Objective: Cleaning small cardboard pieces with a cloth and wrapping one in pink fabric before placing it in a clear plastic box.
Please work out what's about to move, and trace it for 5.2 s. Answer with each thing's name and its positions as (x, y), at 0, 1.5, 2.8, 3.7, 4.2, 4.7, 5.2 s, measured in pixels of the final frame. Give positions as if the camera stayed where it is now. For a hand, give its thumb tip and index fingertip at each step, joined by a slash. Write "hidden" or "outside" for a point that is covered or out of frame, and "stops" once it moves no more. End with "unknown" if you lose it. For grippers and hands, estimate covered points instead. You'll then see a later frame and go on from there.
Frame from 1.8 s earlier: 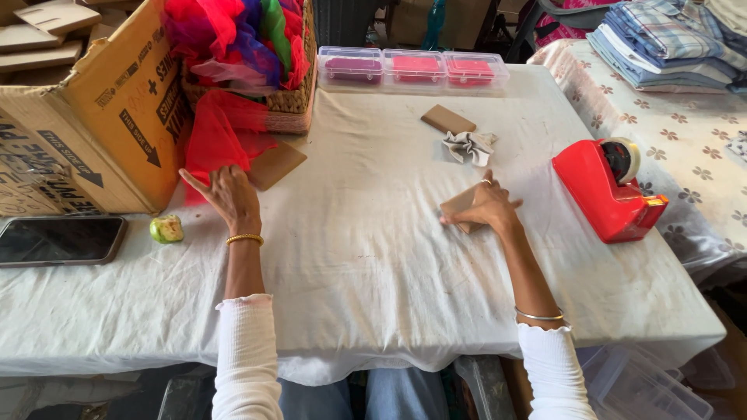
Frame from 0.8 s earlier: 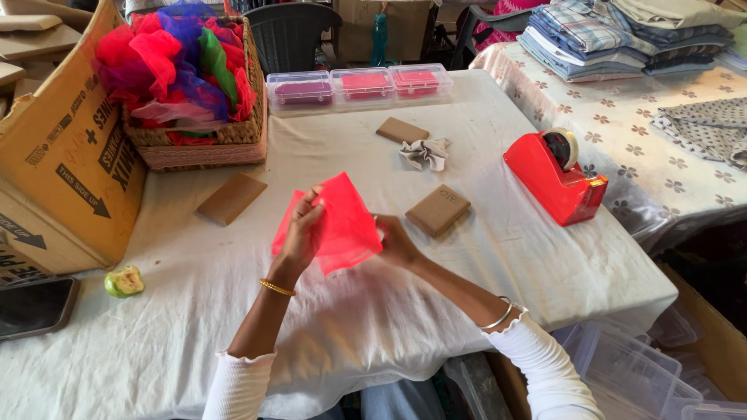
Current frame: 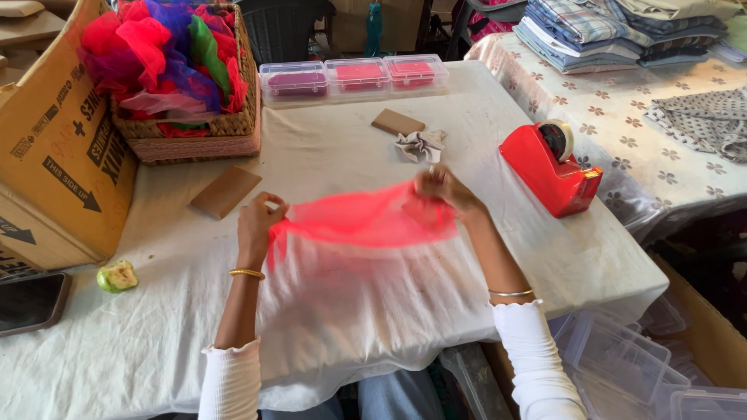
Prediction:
sheer pink fabric: (364, 218) (369, 239) (386, 224) (359, 229) (347, 232) (349, 243) (346, 244)
left hand: (286, 199)/(281, 201) (328, 247)/(335, 222) (309, 188)/(313, 181) (296, 197)/(312, 184) (288, 199)/(288, 204) (300, 204)/(288, 177) (301, 185)/(298, 183)
right hand: (421, 170)/(419, 182) (393, 185)/(397, 186) (410, 169)/(405, 159) (461, 172)/(459, 154) (419, 174)/(425, 160) (422, 182)/(439, 163) (422, 201)/(438, 191)

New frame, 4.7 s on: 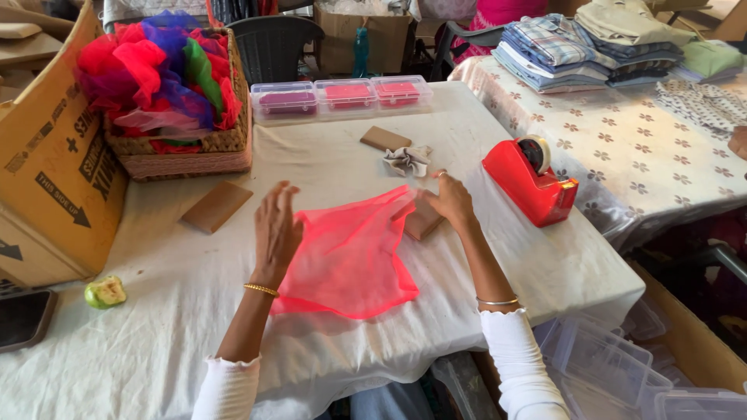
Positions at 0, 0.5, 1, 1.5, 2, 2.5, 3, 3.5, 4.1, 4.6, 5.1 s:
brown cardboard piece: (423, 217) (433, 228) (461, 170) (342, 215) (337, 219) (338, 223) (326, 213) (330, 208) (333, 206) (326, 207) (327, 198)
left hand: (298, 216)/(287, 189) (300, 197)/(297, 194) (293, 195)/(294, 203) (299, 199)/(299, 202) (290, 193)/(295, 192) (287, 208)/(296, 213) (287, 188)/(287, 204) (339, 234)/(326, 201) (339, 233)/(327, 200) (335, 237)/(328, 195) (366, 244)/(363, 224)
right hand: (419, 194)/(434, 175) (418, 212)/(434, 202) (468, 159)/(478, 155) (345, 199)/(356, 193) (346, 208)/(360, 197) (357, 209)/(359, 203) (356, 243)/(358, 202) (355, 235)/(352, 200) (348, 207)/(347, 184) (348, 222)/(354, 191) (348, 214)/(354, 188)

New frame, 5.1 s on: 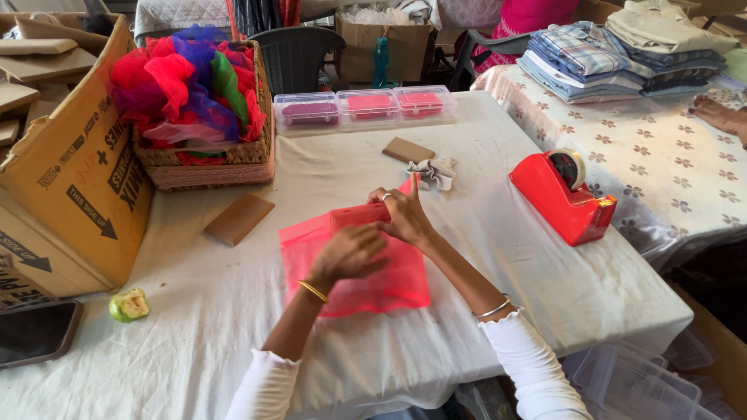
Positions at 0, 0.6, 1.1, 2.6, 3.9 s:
left hand: (384, 257)/(381, 237) (444, 341)/(464, 315) (367, 245)/(376, 210) (345, 236)/(350, 226) (356, 247)/(339, 204)
right hand: (366, 226)/(373, 201) (374, 237)/(368, 218) (371, 238)/(368, 217) (365, 246)/(359, 216) (359, 252)/(358, 201)

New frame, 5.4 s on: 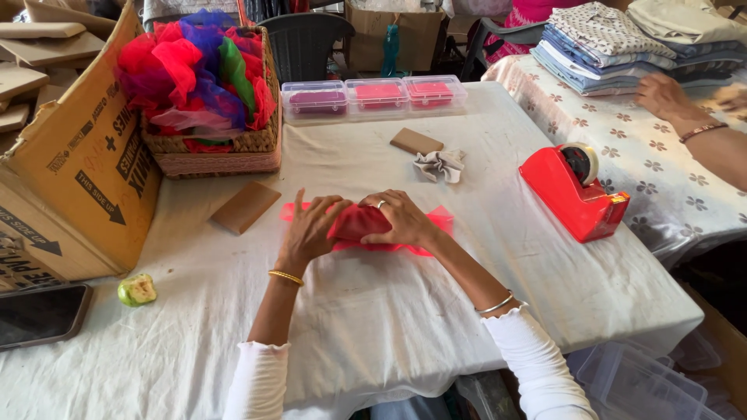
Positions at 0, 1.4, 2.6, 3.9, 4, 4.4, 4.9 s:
left hand: (338, 235)/(348, 204) (362, 236)/(348, 209) (355, 237)/(348, 208) (353, 236)/(348, 207) (353, 236)/(345, 207) (336, 233)/(318, 228) (360, 235)/(345, 233)
right hand: (361, 242)/(363, 205) (397, 251)/(394, 210) (368, 233)/(371, 226) (370, 233)/(364, 227) stops

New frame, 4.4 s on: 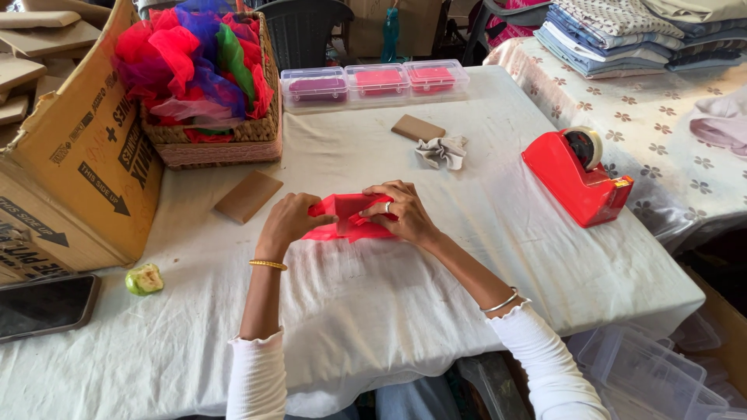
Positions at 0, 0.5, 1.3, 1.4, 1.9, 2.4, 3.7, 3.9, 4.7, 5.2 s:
sheer pink fabric: (353, 217) (363, 217) (370, 217) (369, 217) (366, 218) (366, 219) (312, 178) (316, 175) (313, 165) (313, 165)
left hand: (335, 220)/(317, 215) (360, 222)/(344, 220) (366, 209)/(359, 222) (365, 207)/(357, 223) (351, 229)/(339, 189) (358, 234)/(340, 204) (308, 184)/(302, 182) (309, 177)/(304, 176) (347, 215)/(322, 197) (338, 219)/(325, 209)
right hand: (370, 220)/(363, 216) (368, 222)/(364, 214) (359, 221)/(371, 198) (361, 218)/(371, 199) (365, 218)/(371, 199) (366, 221)/(372, 192) (386, 209)/(379, 184) (386, 214)/(381, 192) (397, 246)/(394, 220) (595, 345)/(601, 307)

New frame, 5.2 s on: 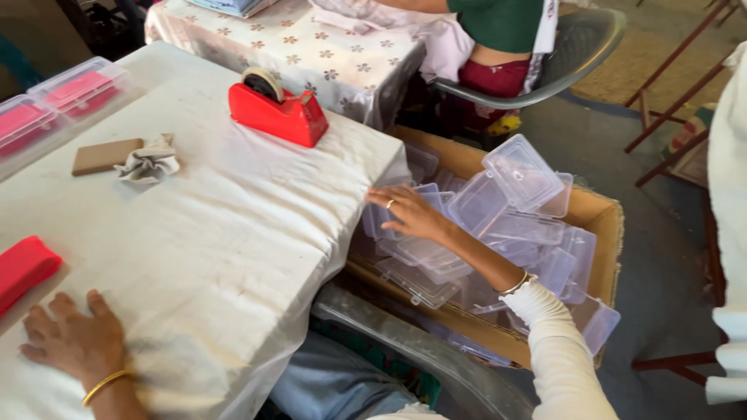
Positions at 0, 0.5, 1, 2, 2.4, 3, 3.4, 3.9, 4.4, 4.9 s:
clear plastic box with hinged lid: (394, 216) (393, 208) (350, 121) (128, 220) (108, 215) (112, 241) (72, 204) (43, 214) (93, 232) (33, 244)
crumpled grey-white cloth: (148, 163) (148, 163) (148, 163) (148, 163) (148, 163) (143, 158) (119, 130) (25, 170) (84, 273) (23, 237)
left hand: (96, 306)/(68, 308) (109, 305)/(92, 304) (93, 291)/(71, 284) (125, 247)/(120, 246) (110, 247)/(75, 243) (93, 278)/(48, 261) (81, 238)/outside (81, 252)/outside (74, 284)/(11, 259) outside/(15, 257)
right hand: (380, 229)/(366, 201) (399, 208)/(401, 210) (334, 196)/(328, 186) (186, 195)/(164, 196) (151, 163)/(138, 133) (143, 169)/(149, 168) (128, 148)/(122, 139) (48, 182)/(44, 183) (105, 281)/(91, 269) (65, 259)/(18, 219)

